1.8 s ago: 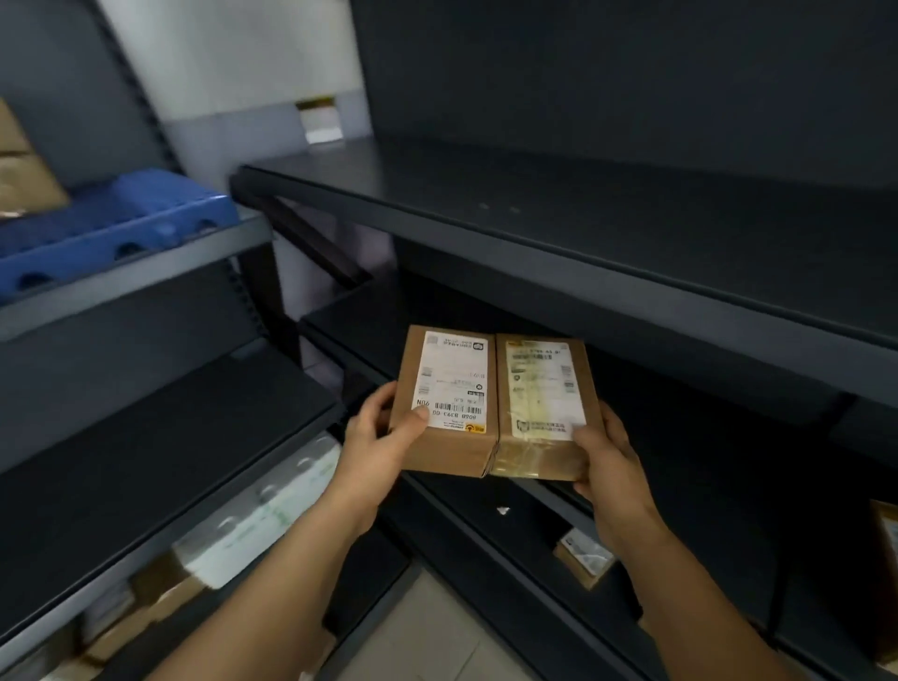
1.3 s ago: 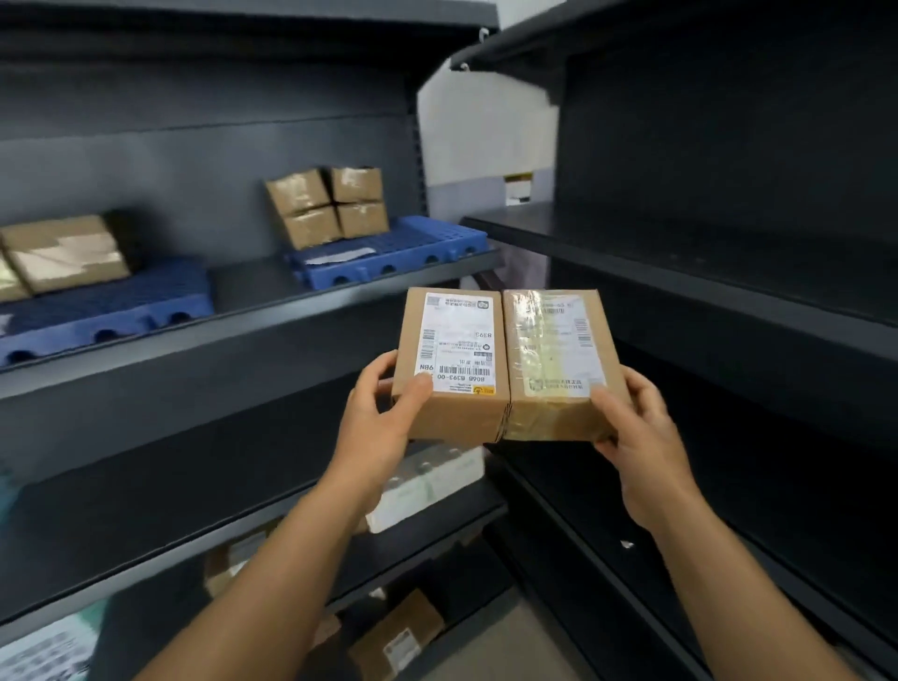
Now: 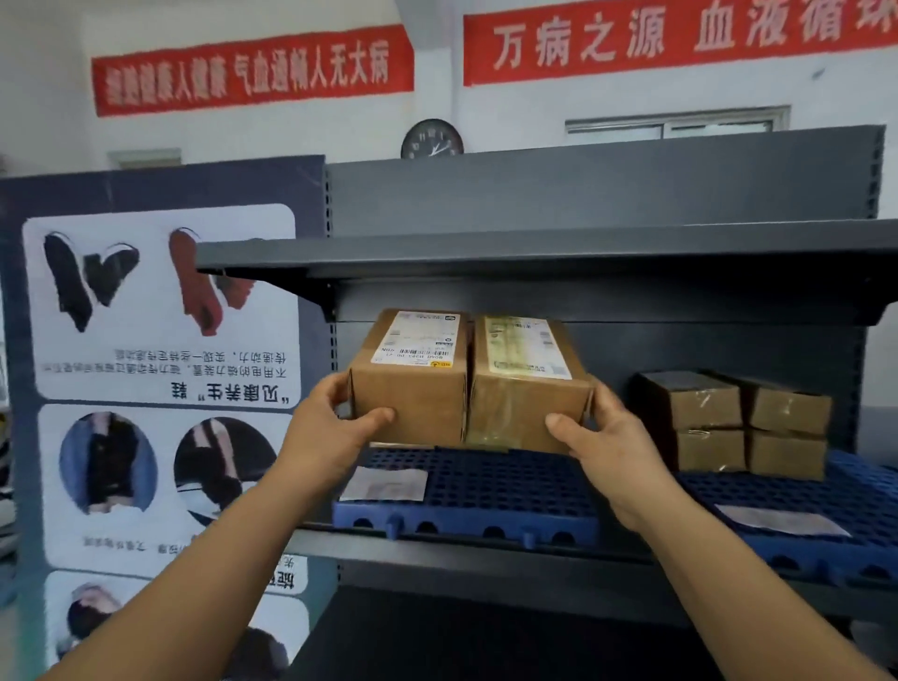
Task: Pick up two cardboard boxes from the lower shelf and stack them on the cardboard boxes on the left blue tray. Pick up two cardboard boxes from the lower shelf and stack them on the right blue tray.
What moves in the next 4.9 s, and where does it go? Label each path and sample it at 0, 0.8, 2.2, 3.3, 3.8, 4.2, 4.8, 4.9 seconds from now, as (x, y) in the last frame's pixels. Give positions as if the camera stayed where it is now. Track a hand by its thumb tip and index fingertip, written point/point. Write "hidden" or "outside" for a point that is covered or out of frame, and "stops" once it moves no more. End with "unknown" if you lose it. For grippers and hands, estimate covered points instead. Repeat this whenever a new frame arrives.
larger cardboard box with white label: (411, 376) (400, 357) stops
larger cardboard box with yellowish tape: (526, 382) (477, 356) (471, 360) stops
left hand: (391, 410)/(364, 370) (384, 371)/(379, 359) (468, 456)/(440, 406) unknown
right hand: (549, 409)/(562, 360) (488, 355)/(499, 342) (491, 442)/(525, 413) unknown

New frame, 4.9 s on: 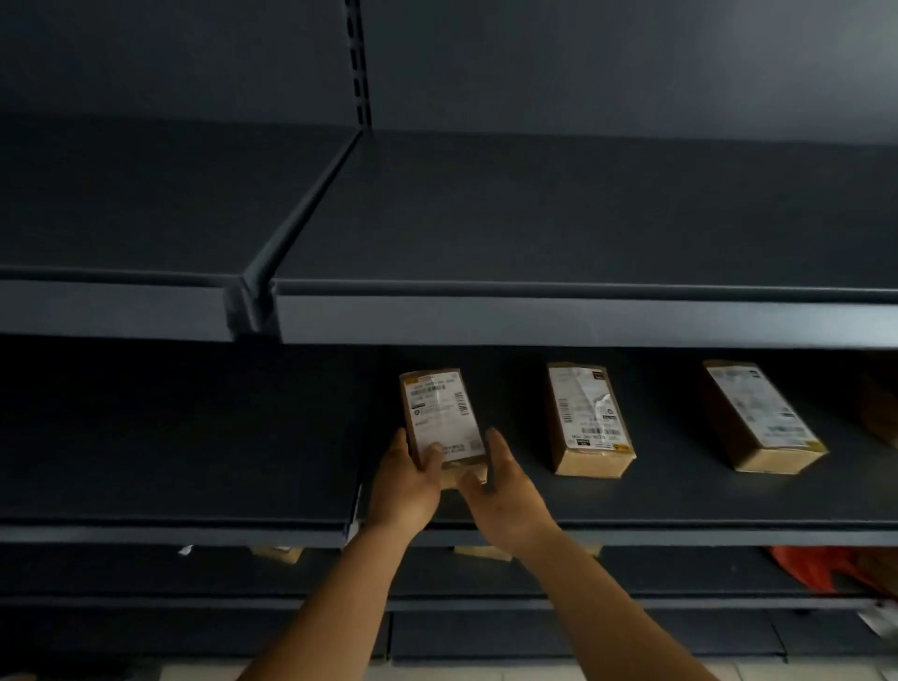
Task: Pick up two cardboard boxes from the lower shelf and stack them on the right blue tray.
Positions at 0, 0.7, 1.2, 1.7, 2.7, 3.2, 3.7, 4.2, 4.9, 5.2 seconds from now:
small cardboard box with white label: (443, 421) (484, 425) (471, 427) (237, 534) hidden hidden hidden hidden hidden hidden
small cardboard box with white label: (589, 418) (583, 416) (538, 414) (340, 468) hidden hidden hidden hidden hidden hidden
left hand: (437, 441)/(420, 429) (483, 439)/(466, 430) (472, 445)/(447, 436) (231, 580)/(188, 559) unknown
right hand: (461, 468)/(490, 422) (560, 433)/(617, 408) (546, 437)/(553, 409) (380, 490)/(371, 441) unknown

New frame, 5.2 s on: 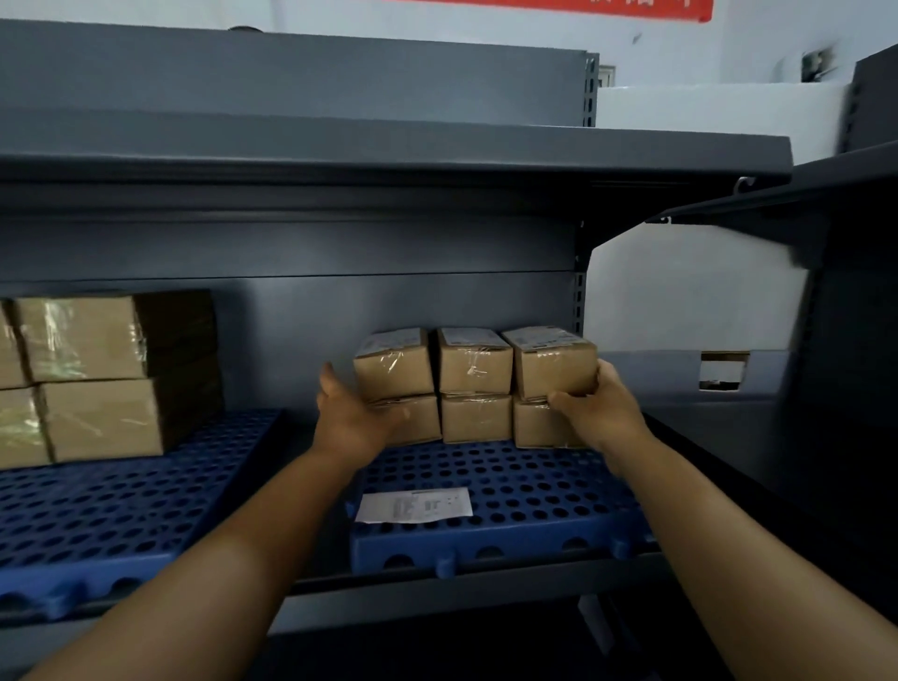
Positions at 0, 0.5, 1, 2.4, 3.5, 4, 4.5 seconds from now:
small cardboard box with white label: (551, 362) (544, 358) (543, 355) (546, 354) (535, 381) (535, 381) hidden
left hand: (410, 409)/(328, 358) (396, 405)/(382, 372) (399, 404)/(385, 371) (431, 399)/(379, 368) (568, 586)/(502, 461) unknown
right hand: (551, 390)/(573, 359) (552, 401)/(563, 353) (559, 396)/(566, 349) (504, 394)/(595, 341) (603, 576)/(717, 497) unknown

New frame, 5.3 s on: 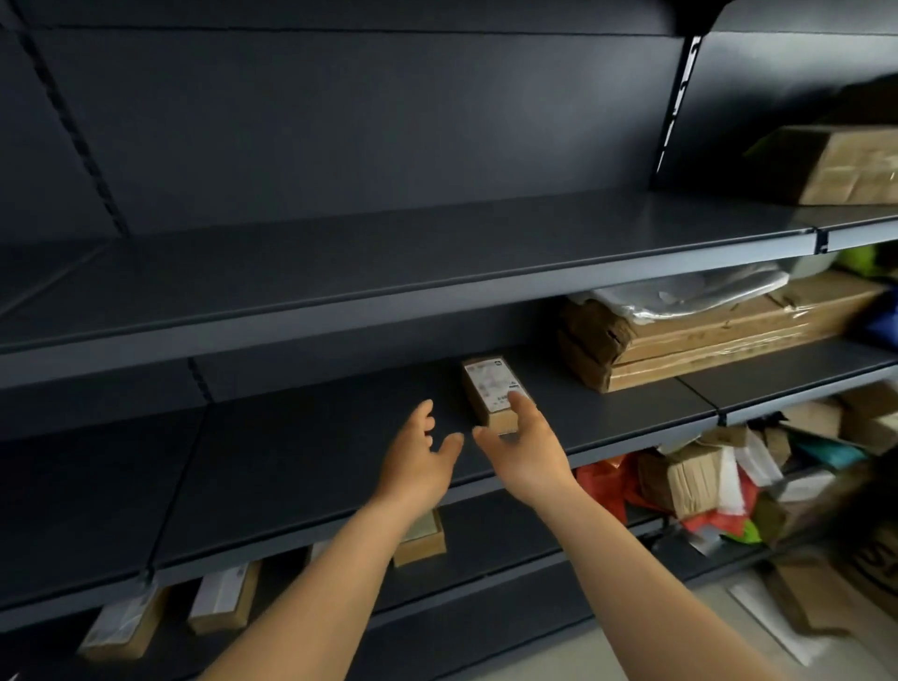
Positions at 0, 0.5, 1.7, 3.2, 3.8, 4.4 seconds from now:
small cardboard box with white label: (495, 390) (496, 387) (216, 555) outside outside outside
small cardboard box with white label: (123, 625) (123, 625) (123, 625) (121, 595) (95, 607) outside
left hand: (459, 429)/(427, 392) (481, 397)/(458, 383) (204, 594)/(176, 578) outside outside outside
right hand: (475, 421)/(514, 382) (499, 394)/(523, 376) (238, 571)/(241, 526) (56, 657)/(130, 596) (51, 655)/(122, 592) outside

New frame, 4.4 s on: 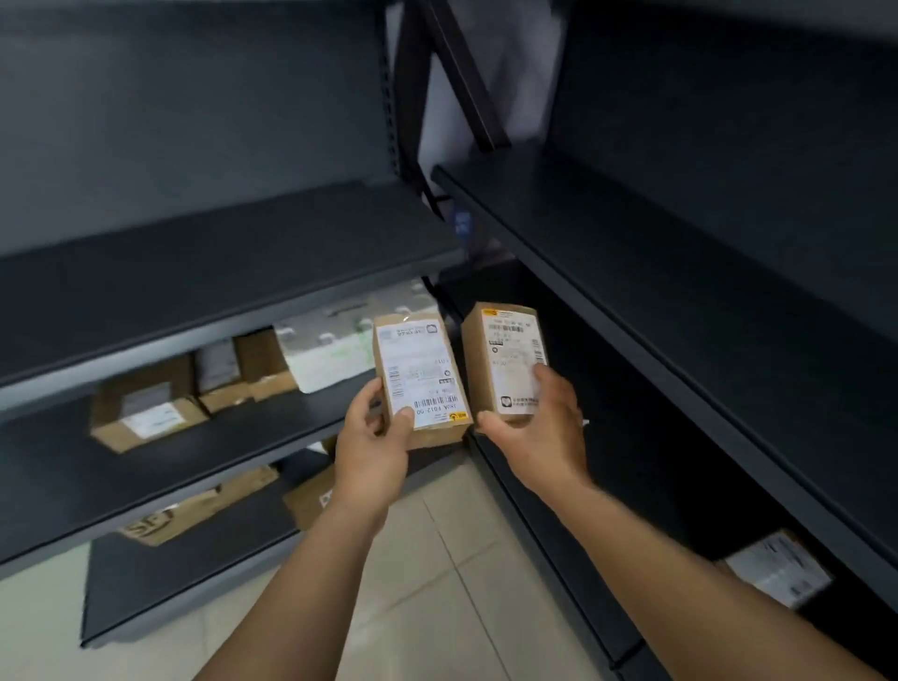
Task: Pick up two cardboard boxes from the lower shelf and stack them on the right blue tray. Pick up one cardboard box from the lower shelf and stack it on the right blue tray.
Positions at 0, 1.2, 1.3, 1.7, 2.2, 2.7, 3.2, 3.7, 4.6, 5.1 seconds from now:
small cardboard box with white label: (420, 378) outside outside outside outside outside outside outside stops
small cardboard box with white label: (507, 361) outside outside outside outside outside outside stops
left hand: (408, 408)/(384, 373) outside outside outside outside outside outside outside (386, 122)/(368, 19) (833, 517)/(791, 349)
right hand: (483, 413)/(535, 358) outside outside outside outside outside outside outside (431, 118)/(550, 50) outside

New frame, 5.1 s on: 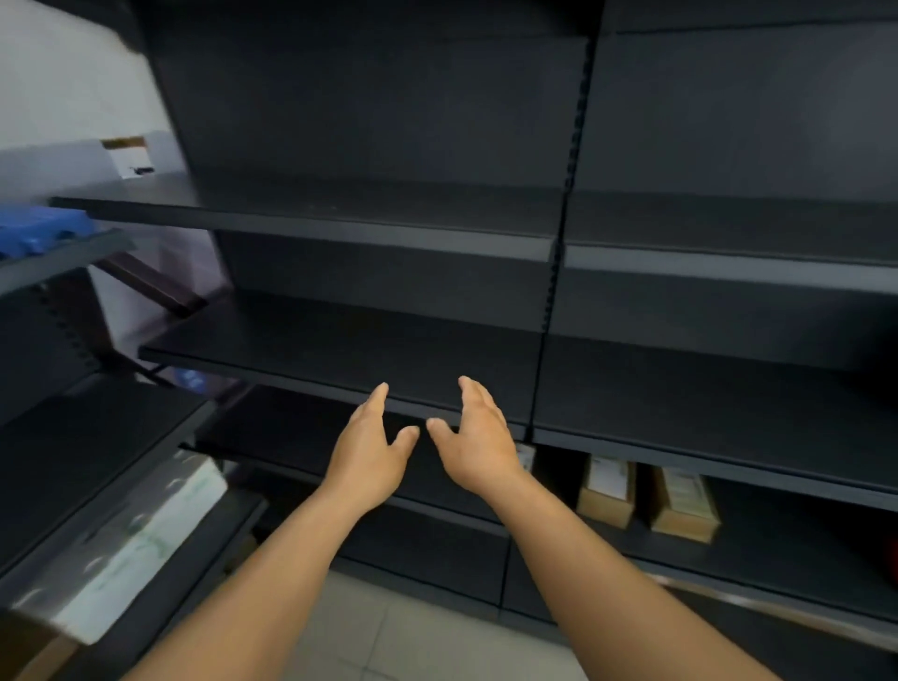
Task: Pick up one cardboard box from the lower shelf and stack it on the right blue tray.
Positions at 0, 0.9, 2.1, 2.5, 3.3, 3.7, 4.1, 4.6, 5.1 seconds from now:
small cardboard box with white label: (525, 458) (525, 458) (517, 466) (513, 480) (384, 438) (161, 319) outside outside outside
left hand: (414, 421)/(380, 373) (603, 507)/(567, 471) (509, 482)/(484, 463) (507, 491)/(495, 490) (389, 479)/(356, 446) (180, 368)/(107, 326) outside outside outside
right hand: (431, 415)/(463, 371) (636, 523)/(649, 492) (528, 494)/(535, 480) (525, 491)/(525, 496) (416, 457)/(414, 428) (218, 325)/(211, 299) outside outside outside

